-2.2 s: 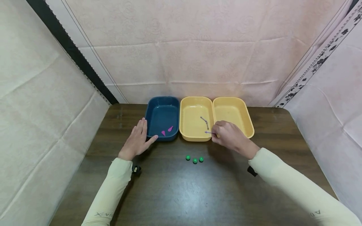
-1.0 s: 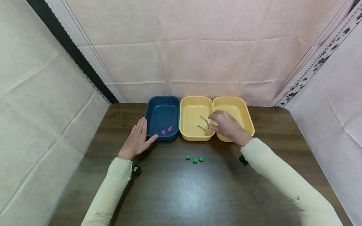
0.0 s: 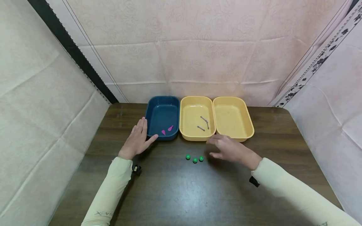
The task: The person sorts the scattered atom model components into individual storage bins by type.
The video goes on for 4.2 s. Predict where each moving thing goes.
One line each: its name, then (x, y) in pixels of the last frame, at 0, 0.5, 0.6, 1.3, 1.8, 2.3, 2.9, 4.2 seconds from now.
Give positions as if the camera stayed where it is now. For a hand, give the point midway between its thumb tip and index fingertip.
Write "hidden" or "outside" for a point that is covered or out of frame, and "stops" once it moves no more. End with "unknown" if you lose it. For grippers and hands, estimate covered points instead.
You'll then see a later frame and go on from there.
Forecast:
green atom ball: (201, 158) (201, 158) (201, 158) (203, 156) (208, 148) (217, 139) (228, 130) (234, 136)
right hand: (208, 149) (203, 157) (202, 158) (201, 158) (207, 152) (216, 142) (227, 133) (241, 126)

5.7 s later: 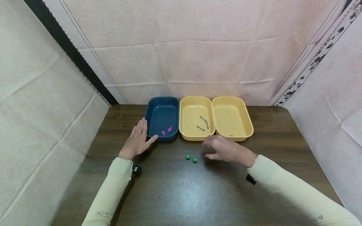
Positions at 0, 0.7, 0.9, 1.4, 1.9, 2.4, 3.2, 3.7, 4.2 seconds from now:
green atom ball: (195, 160) (195, 160) (195, 161) (202, 154) (214, 145) (229, 136) (245, 128) (243, 130) hidden
right hand: (203, 151) (194, 162) (194, 163) (202, 157) (214, 148) (229, 139) (245, 131) (245, 126) (238, 124)

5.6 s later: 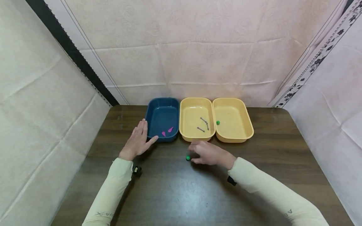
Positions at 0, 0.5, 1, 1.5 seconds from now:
green atom ball: (188, 158) (188, 158) (196, 150) (221, 136)
right hand: (189, 157) (187, 159) (196, 152) (220, 138)

